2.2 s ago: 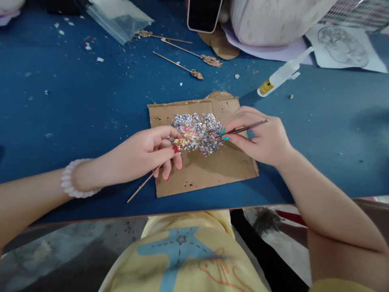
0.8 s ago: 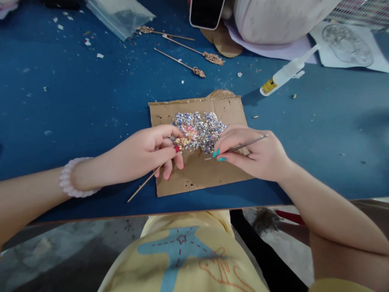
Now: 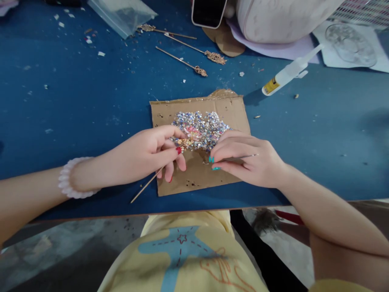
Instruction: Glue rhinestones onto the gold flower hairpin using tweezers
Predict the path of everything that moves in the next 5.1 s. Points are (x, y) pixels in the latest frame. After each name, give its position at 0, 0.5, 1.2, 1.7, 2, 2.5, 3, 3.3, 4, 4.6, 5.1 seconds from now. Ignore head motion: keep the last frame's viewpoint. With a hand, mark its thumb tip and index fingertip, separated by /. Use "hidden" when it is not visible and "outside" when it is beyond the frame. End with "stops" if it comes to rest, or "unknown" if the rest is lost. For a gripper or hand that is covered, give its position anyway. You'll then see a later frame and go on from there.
gold hairpin with pink flower: (181, 146) (181, 147) (183, 156) (185, 159) (181, 151) (166, 116) stops
metal tweezers: (232, 159) (231, 161) (254, 151) (239, 157) (249, 155) (224, 150) (200, 129) (201, 132) stops
left hand: (184, 154)/(190, 144) (184, 155)/(189, 145) (189, 163)/(194, 155) (192, 165)/(191, 162) (188, 158)/(191, 151) (169, 124)/(177, 116) (169, 123)/(172, 114) (170, 122)/(172, 115) stops
right hand: (211, 163)/(215, 166) (212, 164)/(214, 168) (217, 155)/(222, 161) (209, 155)/(212, 160) (211, 154)/(212, 162) (200, 153)/(200, 156) (186, 135)/(182, 138) (185, 137)/(184, 140) stops

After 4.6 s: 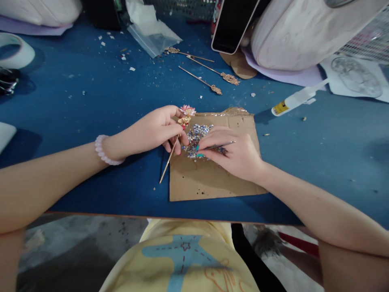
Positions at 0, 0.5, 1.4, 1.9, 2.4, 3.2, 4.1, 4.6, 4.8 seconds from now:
metal tweezers: (214, 147) (213, 146) (217, 145) (223, 148) (228, 160) (238, 136) (237, 133) (240, 132) (240, 139)
right hand: (197, 149)/(197, 153) (197, 149)/(197, 152) (199, 146)/(198, 151) (205, 155)/(205, 159) (212, 170)/(215, 172) (219, 142)/(218, 146) (219, 137)/(218, 142) (220, 135)/(220, 140) (219, 148)/(221, 152)

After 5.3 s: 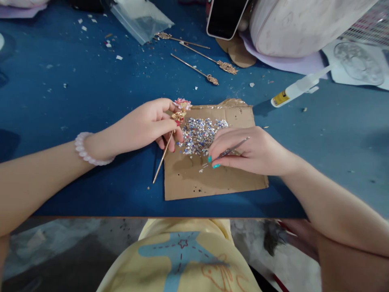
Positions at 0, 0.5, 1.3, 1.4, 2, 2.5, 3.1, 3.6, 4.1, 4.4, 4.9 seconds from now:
metal tweezers: (225, 153) (236, 122) (230, 119) (230, 120) (229, 107) (230, 107) (239, 108) (224, 153) (235, 114) (231, 120) (239, 122)
right hand: (210, 161)/(213, 165) (218, 127)/(217, 130) (214, 124)/(212, 126) (214, 125)/(212, 128) (212, 113)/(210, 115) (213, 113)/(211, 116) (217, 116)/(215, 120) (208, 161)/(211, 166) (215, 121)/(214, 126) (213, 126)/(211, 129) (219, 128)/(218, 130)

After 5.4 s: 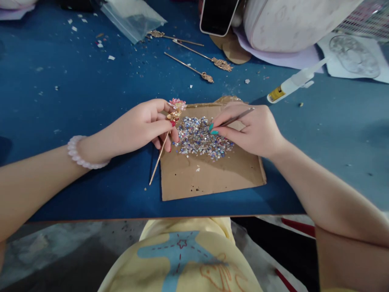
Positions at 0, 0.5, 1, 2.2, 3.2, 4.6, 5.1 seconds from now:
metal tweezers: (231, 121) (234, 119) (233, 119) (230, 136) (238, 131) (247, 132) (245, 133)
right hand: (213, 128)/(212, 130) (214, 126)/(215, 130) (213, 126)/(214, 130) (210, 148)/(212, 151) (217, 144)/(218, 146) (227, 143)/(227, 142) (225, 145)/(225, 143)

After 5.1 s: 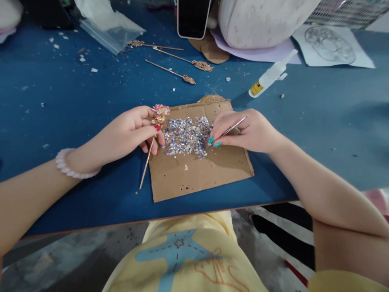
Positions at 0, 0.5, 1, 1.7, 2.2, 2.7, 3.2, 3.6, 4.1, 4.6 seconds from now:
metal tweezers: (229, 131) (230, 130) (207, 158) (230, 137) (229, 138) (229, 139) (229, 139) (230, 139) (208, 158) (243, 118)
right hand: (212, 143)/(212, 142) (214, 141)/(214, 142) (191, 165)/(194, 169) (213, 148)/(213, 150) (212, 149)/(213, 152) (211, 150)/(213, 153) (211, 152)/(213, 153) (211, 151)/(214, 154) (192, 168)/(195, 169) (224, 129)/(225, 130)

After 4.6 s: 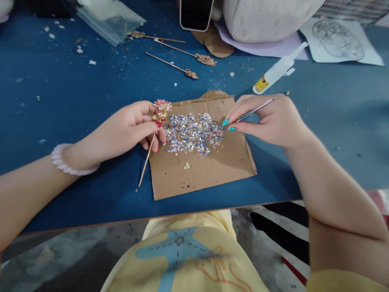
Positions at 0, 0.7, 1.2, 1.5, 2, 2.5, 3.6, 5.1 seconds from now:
metal tweezers: (248, 114) (249, 122) (233, 116) (238, 109) (241, 114) (233, 112) (231, 115) (221, 145)
right hand: (227, 127)/(228, 128) (233, 135)/(233, 135) (215, 126)/(215, 126) (218, 121)/(219, 119) (219, 126)/(220, 127) (211, 120)/(214, 120) (211, 121)/(211, 123) (202, 152)/(204, 156)

